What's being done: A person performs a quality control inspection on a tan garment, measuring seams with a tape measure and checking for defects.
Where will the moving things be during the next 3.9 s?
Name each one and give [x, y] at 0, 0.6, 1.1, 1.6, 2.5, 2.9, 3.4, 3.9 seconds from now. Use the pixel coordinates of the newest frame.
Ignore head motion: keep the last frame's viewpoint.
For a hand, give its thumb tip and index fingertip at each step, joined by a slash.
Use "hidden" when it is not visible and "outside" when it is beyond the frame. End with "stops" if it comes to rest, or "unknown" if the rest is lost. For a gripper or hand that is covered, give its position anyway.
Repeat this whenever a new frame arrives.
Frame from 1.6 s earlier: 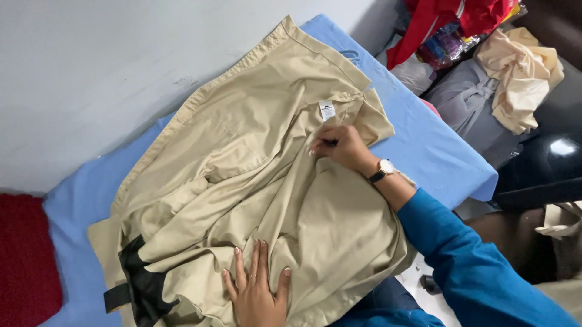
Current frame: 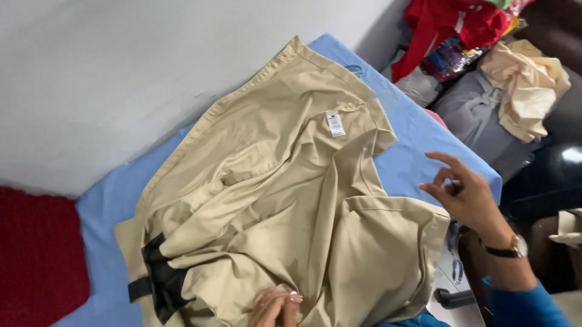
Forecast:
tan shirt: [282, 195] [297, 204] [298, 197] [288, 213] [343, 196] [336, 191] [329, 194] [334, 190]
thread snips with blue patterned strap: [451, 189] hidden hidden [369, 223] [469, 135] [440, 148] [431, 159] [432, 160]
left hand: [289, 293]/[295, 300] [164, 294]/[136, 321] [172, 292]/outside [371, 282]/[354, 264] [317, 326]/[329, 313] [331, 281]/[292, 235] [368, 295]/[359, 265] [297, 212]/[295, 208]
right hand: [424, 187]/[427, 163] [463, 142]/[465, 140] [456, 128]/[454, 133] [359, 245]/[334, 194] [444, 140]/[467, 152] [421, 151]/[422, 153] [413, 151]/[425, 163] [413, 156]/[417, 162]

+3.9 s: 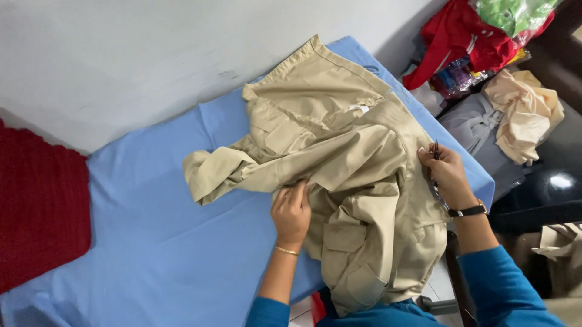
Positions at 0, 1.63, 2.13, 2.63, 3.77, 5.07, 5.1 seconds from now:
tan shirt: [341, 173] outside outside outside hidden outside outside
thread snips with blue patterned strap: [435, 156] hidden hidden hidden hidden outside outside
left hand: [305, 186]/[304, 181] outside/[473, 321] [407, 271]/[414, 267] [392, 271]/[399, 270] [403, 270]/[409, 270] stops

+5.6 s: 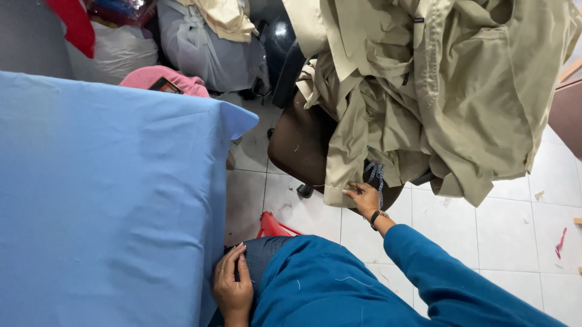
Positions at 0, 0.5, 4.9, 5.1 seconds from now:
thread snips with blue patterned strap: [371, 177] [369, 180] outside [70, 186]
right hand: [344, 190]/[350, 184] [353, 192]/[353, 194] outside [67, 210]/[35, 203]

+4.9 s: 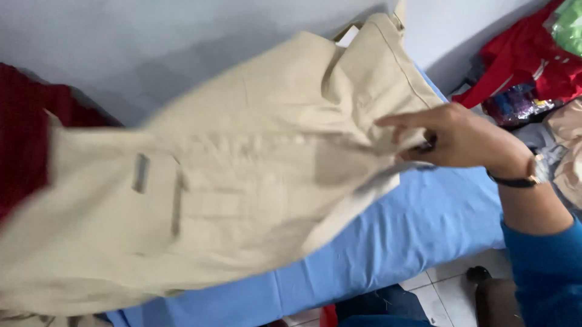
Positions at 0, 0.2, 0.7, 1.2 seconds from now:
tan shirt: [236, 173] [286, 188] [281, 195] [296, 195]
thread snips with blue patterned strap: [424, 145] [473, 187] [443, 221] hidden
right hand: [400, 161]/[377, 123] [453, 191]/[441, 173] [428, 230]/[420, 198] unknown

